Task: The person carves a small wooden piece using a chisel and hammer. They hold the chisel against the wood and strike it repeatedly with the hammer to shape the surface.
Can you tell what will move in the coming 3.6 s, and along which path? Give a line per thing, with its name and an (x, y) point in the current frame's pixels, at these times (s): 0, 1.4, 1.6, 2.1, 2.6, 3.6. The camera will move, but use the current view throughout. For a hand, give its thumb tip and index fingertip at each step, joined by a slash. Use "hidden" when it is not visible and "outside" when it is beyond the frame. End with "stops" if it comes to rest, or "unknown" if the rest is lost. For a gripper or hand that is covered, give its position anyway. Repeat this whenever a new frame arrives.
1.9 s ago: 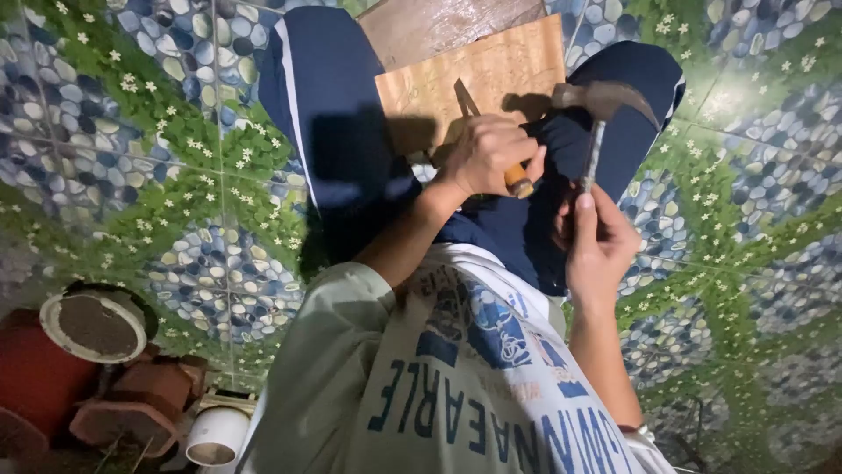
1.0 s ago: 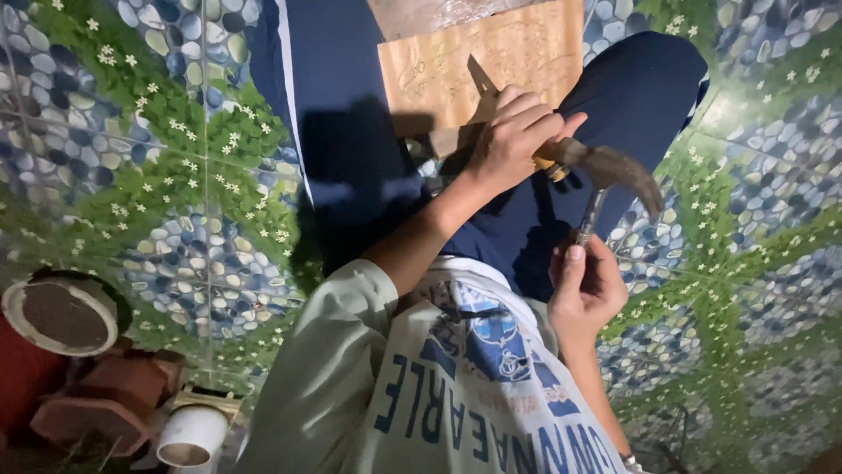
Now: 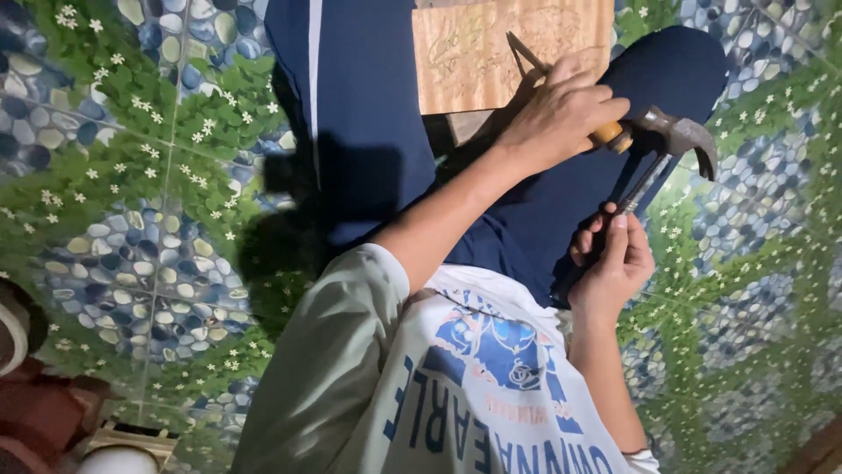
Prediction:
wooden-handled chisel: (605, 130) (609, 106) (607, 107) (610, 95) (611, 80) (648, 105)
metal claw hammer: (645, 184) (703, 126) (689, 173) (664, 177) (672, 184) (691, 160)
left hand: (584, 114)/(604, 119) (631, 93)/(617, 101) (636, 83)/(617, 103) (640, 73)/(625, 95) (644, 53)/(623, 81) (637, 96)/(645, 87)
right hand: (621, 217)/(603, 212) (675, 157)/(677, 133) (667, 202)/(656, 182) (640, 211)/(646, 189) (646, 209)/(645, 190) (669, 186)/(652, 168)

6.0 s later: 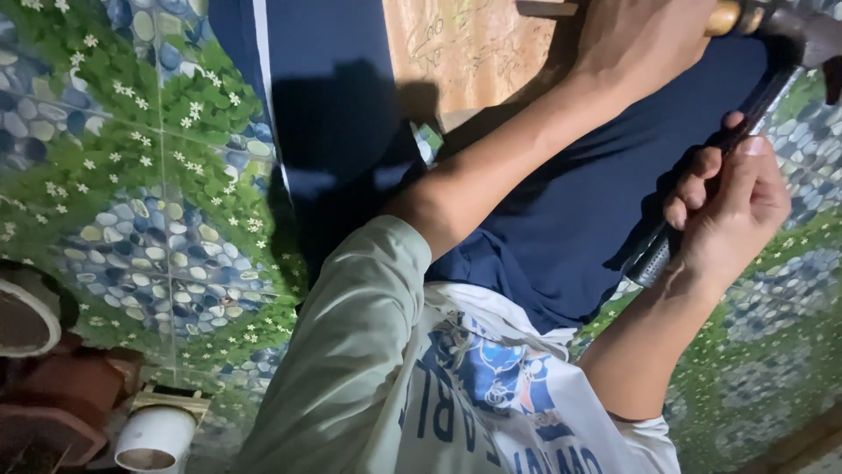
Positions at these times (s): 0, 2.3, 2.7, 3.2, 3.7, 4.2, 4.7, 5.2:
wooden-handled chisel: hidden hidden (648, 62) (624, 158) (552, 215) (631, 164) (665, 87) (663, 84)
metal claw hammer: (760, 112) (764, 104) (755, 129) (692, 213) (709, 245) (747, 213) (792, 172) (794, 160)
right hand: (759, 140)/(730, 119) (750, 139)/(726, 121) (741, 160)/(715, 141) (679, 242)/(666, 221) (684, 269)/(674, 256) (714, 246)/(710, 227) (761, 205)/(745, 185) (765, 192)/(749, 172)

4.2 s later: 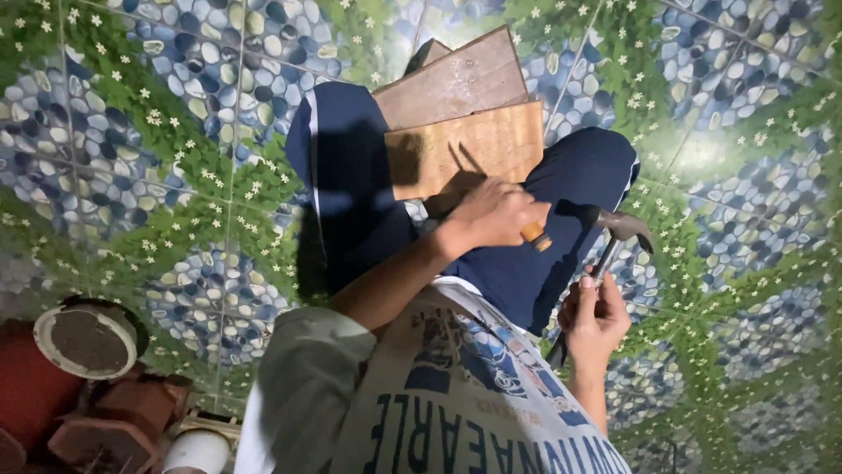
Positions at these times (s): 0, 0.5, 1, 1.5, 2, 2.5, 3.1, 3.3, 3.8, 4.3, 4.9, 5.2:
wooden-handled chisel: (530, 232) (539, 190) (541, 187) (549, 179) (553, 167) (557, 161) (569, 145) (573, 152) stops
metal claw hammer: (604, 261) (621, 236) (621, 230) (606, 224) (607, 226) (607, 224) (609, 215) (608, 216) (617, 220) (613, 216) (613, 214) (620, 214)
left hand: (530, 224)/(532, 222) (550, 185)/(546, 191) (548, 179)/(545, 184) (554, 175)/(553, 176) (558, 161)/(556, 165) (557, 159)/(565, 156) (564, 153)/(575, 139) (569, 153)/(580, 140) (567, 160)/(573, 145) stops
right hand: (589, 282)/(584, 270) (608, 256)/(598, 244) (608, 248)/(598, 237) (598, 248)/(589, 231) (594, 251)/(596, 232) (596, 248)/(599, 231) (599, 240)/(598, 224) (597, 240)/(595, 225) (605, 242)/(599, 226) (603, 240)/(597, 225) (603, 237)/(599, 220) (610, 237)/(605, 223)

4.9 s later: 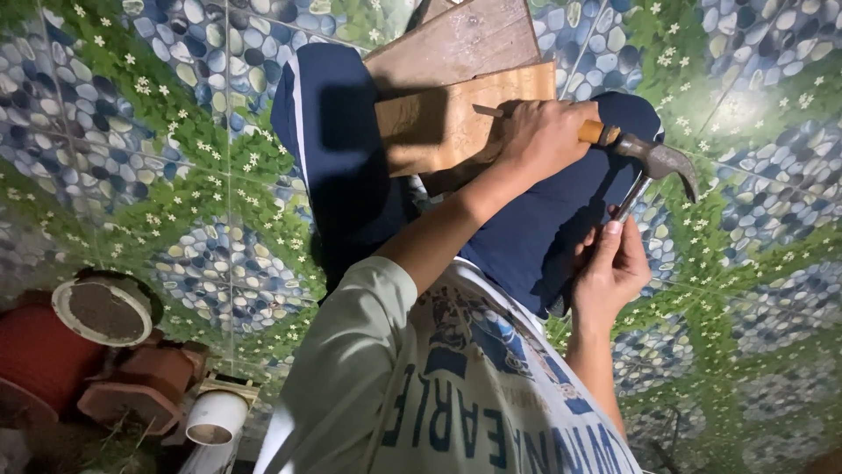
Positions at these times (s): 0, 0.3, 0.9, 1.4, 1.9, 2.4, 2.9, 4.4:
metal claw hammer: (629, 200) (637, 198) (637, 192) (641, 182) stops
left hand: (583, 135)/(593, 119) (583, 135)/(595, 116) (585, 127)/(593, 108) (586, 121)/(592, 107) (586, 119)/(594, 105) (583, 119)/(589, 102) (582, 118)/(587, 105) (583, 117)/(587, 98)
right hand: (615, 224)/(613, 205) (623, 224)/(620, 208) (624, 218)/(610, 217) (627, 207)/(611, 201) stops

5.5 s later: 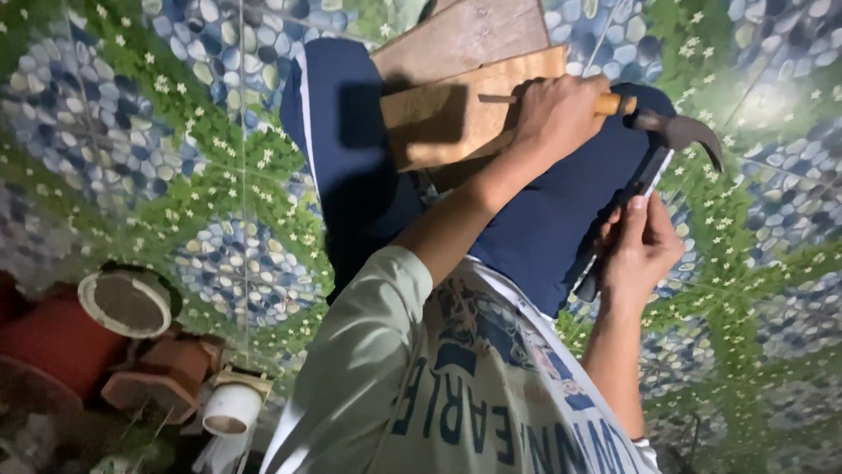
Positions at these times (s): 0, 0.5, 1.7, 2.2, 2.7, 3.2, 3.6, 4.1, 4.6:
wooden-handled chisel: (605, 104) (604, 98) (608, 83) (608, 82) (604, 83) (602, 81) (637, 80) (611, 74) (609, 73)
metal claw hammer: (654, 174) (652, 166) (660, 137) (661, 138) (656, 140) (658, 138) (682, 142) (693, 150) (681, 135)
left hand: (596, 107)/(599, 92) (596, 101)/(596, 90) (596, 92)/(596, 79) (594, 87)/(594, 79) (592, 86)/(594, 76) (590, 86)/(593, 74) (622, 83)/(626, 62) (602, 82)/(599, 59) (596, 80)/(598, 62)
right hand: (640, 196)/(625, 214) (643, 188)/(625, 202) (652, 161)/(634, 171) (651, 158)/(632, 176) (652, 160)/(634, 180) (653, 162)/(634, 181) (670, 167)/(651, 163) (683, 170)/(665, 165) (667, 155)/(646, 160)

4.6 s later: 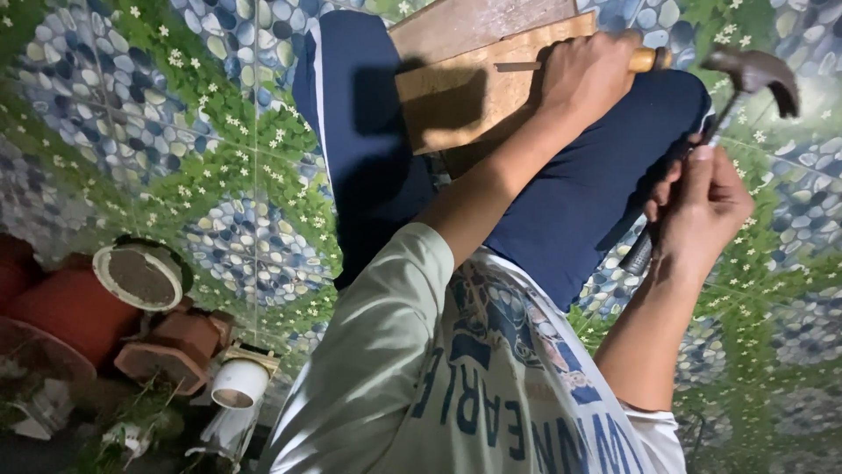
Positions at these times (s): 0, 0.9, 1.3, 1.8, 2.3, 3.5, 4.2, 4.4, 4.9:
metal claw hammer: (717, 126) (700, 107) (697, 104) (713, 114) (710, 118) (701, 125) (698, 116) (716, 110) (726, 110)
left hand: (624, 66)/(628, 47) (621, 60)/(619, 41) (617, 56)/(614, 37) (640, 68)/(640, 42) (626, 69)/(626, 44) (631, 68)/(632, 39) (632, 64)/(629, 45) stops
right hand: (700, 148)/(676, 152) (689, 130)/(668, 136) (686, 126)/(664, 131) (702, 138)/(678, 141) (691, 143)/(672, 142) (689, 148)/(668, 162) (691, 138)/(670, 145) (700, 135)/(675, 143) (702, 130)/(680, 166)

